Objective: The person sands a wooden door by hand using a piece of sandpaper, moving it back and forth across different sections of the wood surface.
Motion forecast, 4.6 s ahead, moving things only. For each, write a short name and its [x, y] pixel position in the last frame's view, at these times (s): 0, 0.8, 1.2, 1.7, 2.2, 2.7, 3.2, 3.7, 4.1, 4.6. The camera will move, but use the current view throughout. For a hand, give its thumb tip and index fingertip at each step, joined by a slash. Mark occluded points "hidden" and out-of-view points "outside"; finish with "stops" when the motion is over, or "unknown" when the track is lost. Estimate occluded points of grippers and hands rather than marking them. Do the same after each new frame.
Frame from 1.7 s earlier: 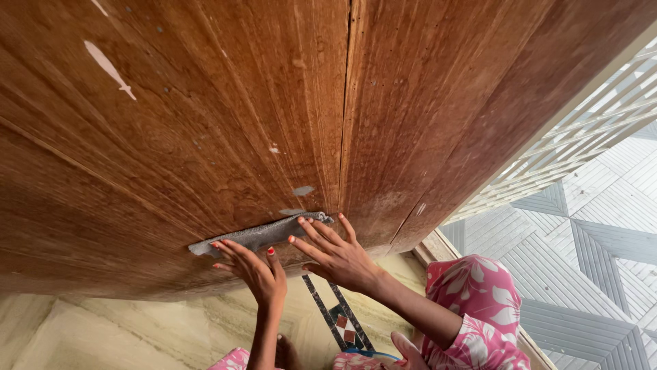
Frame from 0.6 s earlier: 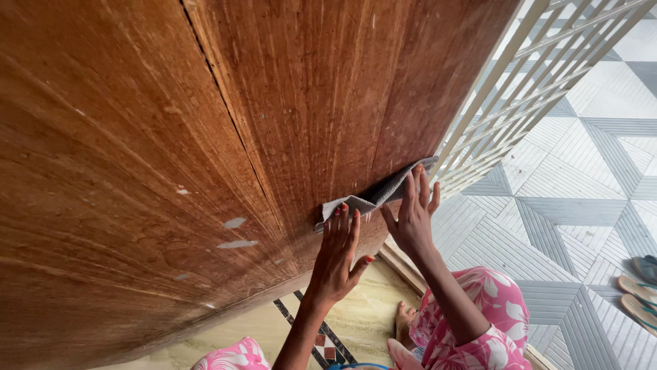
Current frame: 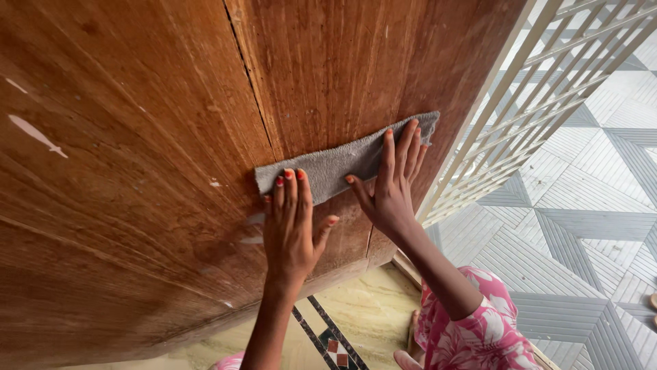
grey folded cloth strip: [344, 165] [326, 192] [333, 237] [323, 204] [319, 174] [270, 194] [205, 227] [281, 208] [379, 179] [380, 182]
left hand: [335, 219]/[299, 176] [310, 217]/[283, 198] [321, 265]/[302, 245] [309, 242]/[278, 214] [300, 209]/[288, 187] [270, 235]/[226, 209] [207, 258]/[148, 251] [294, 232]/[250, 212] [372, 234]/[349, 192] [372, 236]/[347, 196]
right hand: [349, 177]/[392, 134] [328, 205]/[351, 168] [345, 247]/[350, 222] [338, 220]/[348, 186] [327, 192]/[349, 150] [287, 219]/[293, 175] [260, 276]/[236, 228] [321, 246]/[320, 194] [397, 198]/[423, 154] [376, 199]/[412, 159]

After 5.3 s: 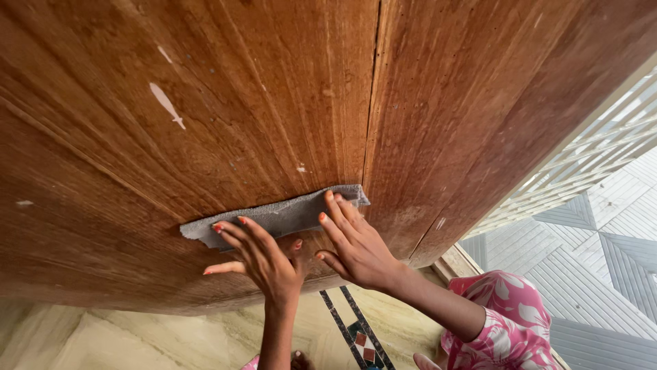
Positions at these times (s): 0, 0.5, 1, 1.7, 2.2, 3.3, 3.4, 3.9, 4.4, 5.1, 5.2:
grey folded cloth strip: [277, 217] [318, 212] [443, 196] [405, 204] [311, 221] [428, 204] [434, 203] [401, 217] [309, 233] [324, 235] [340, 230]
left hand: [299, 237]/[242, 218] [336, 230]/[288, 210] [430, 260]/[411, 208] [397, 251]/[376, 209] [310, 256]/[276, 227] [403, 258]/[392, 217] [412, 258]/[401, 216] [386, 261]/[374, 227] [315, 262]/[279, 241] [337, 252]/[306, 233] [351, 252]/[322, 230]
right hand: [319, 256]/[325, 213] [351, 245]/[372, 201] [444, 213]/[495, 181] [398, 217]/[450, 186] [335, 255]/[354, 207] [437, 222]/[487, 187] [439, 221]/[486, 188] [387, 231]/[432, 206] [337, 259]/[345, 226] [356, 260]/[361, 229] [365, 255]/[377, 225]

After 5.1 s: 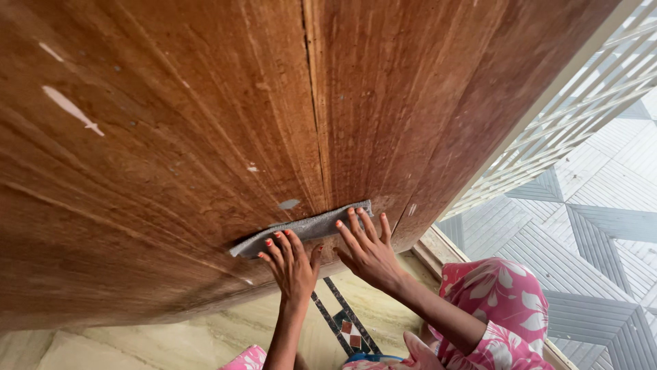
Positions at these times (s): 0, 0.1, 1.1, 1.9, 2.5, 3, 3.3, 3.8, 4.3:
grey folded cloth strip: [304, 229] [319, 224] [398, 208] [333, 233] [308, 196] outside [249, 62] [316, 225] [322, 236]
left hand: [319, 246]/[285, 229] [333, 244]/[302, 224] [392, 251]/[379, 215] [324, 268]/[311, 243] [306, 227]/[279, 199] [198, 27]/outside [244, 108]/[194, 43] [311, 240]/[292, 225] [317, 253]/[302, 232]
right hand: [337, 252]/[340, 221] [346, 247]/[356, 216] [393, 223]/[428, 191] [338, 251]/[347, 220] [314, 219]/[327, 174] [269, 24]/outside [293, 87]/outside [334, 232]/[341, 205] [342, 241]/[345, 218]

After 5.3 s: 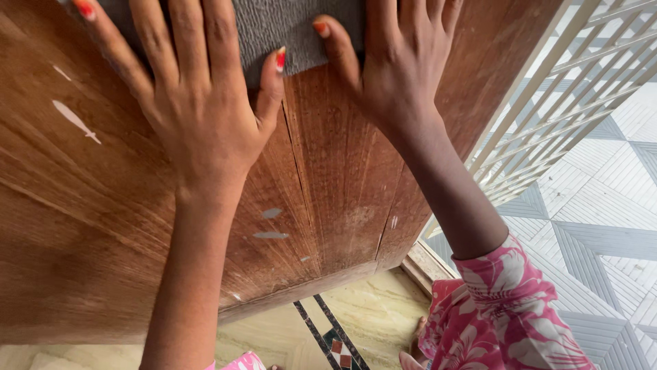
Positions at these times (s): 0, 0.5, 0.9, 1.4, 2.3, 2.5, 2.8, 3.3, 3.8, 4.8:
grey folded cloth strip: [277, 26] [315, 154] [329, 225] [332, 217] [405, 119] [444, 68] [436, 146] [405, 202] [397, 211] [230, 257]
left hand: [273, 52]/outside [309, 185]/[273, 150] [324, 243]/[307, 224] [320, 241]/[308, 213] unknown
right hand: [327, 28]/outside [337, 170]/[364, 118] [343, 234]/[355, 209] [350, 225]/[360, 196] unknown

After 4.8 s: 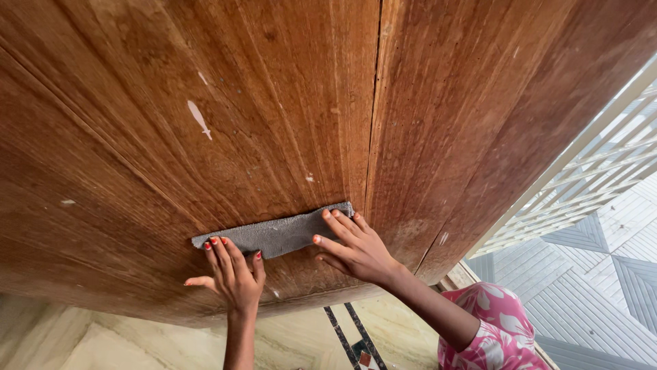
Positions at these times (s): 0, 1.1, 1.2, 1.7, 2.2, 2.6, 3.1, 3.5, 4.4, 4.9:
grey folded cloth strip: [277, 234] [445, 207] [444, 206] [373, 218] [273, 239] [303, 235] [389, 221] [437, 216] [354, 221] [283, 239]
left hand: [258, 256]/[224, 237] [429, 248]/[410, 211] [428, 247]/[408, 210] [363, 248]/[325, 218] [271, 253]/[222, 243] [300, 242]/[255, 237] [386, 236]/[347, 220] [435, 252]/[403, 218] [349, 241]/[309, 222] [281, 251]/[234, 243]
right hand: [322, 259]/[315, 236] [470, 214]/[505, 188] [464, 215]/[502, 189] [387, 225]/[420, 195] [322, 278]/[316, 242] [352, 264]/[357, 231] [434, 230]/[462, 207] [474, 216]/[515, 197] [368, 233]/[401, 204] [323, 263]/[326, 234]

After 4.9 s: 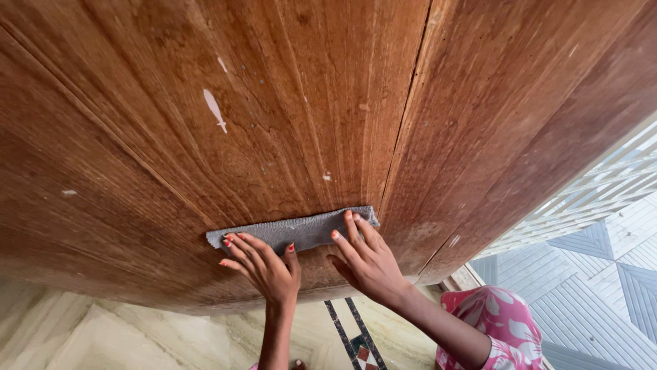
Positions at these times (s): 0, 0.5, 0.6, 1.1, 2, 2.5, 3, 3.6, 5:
grey folded cloth strip: [294, 231] [339, 228] [357, 225] [455, 215] [395, 218] [306, 238] [310, 242] [403, 230] [338, 232]
left hand: [290, 244]/[242, 233] [339, 238]/[290, 228] [354, 239]/[306, 227] [442, 257]/[410, 222] [381, 250]/[347, 222] [299, 258]/[255, 241] [313, 253]/[261, 241] [399, 263]/[353, 230] [331, 265]/[290, 235]
right hand: [334, 259]/[340, 229] [379, 248]/[398, 215] [396, 244]/[420, 209] [486, 222]/[538, 199] [397, 230]/[447, 203] [341, 274]/[355, 228] [346, 285]/[352, 243] [418, 255]/[454, 221] [349, 256]/[380, 222]

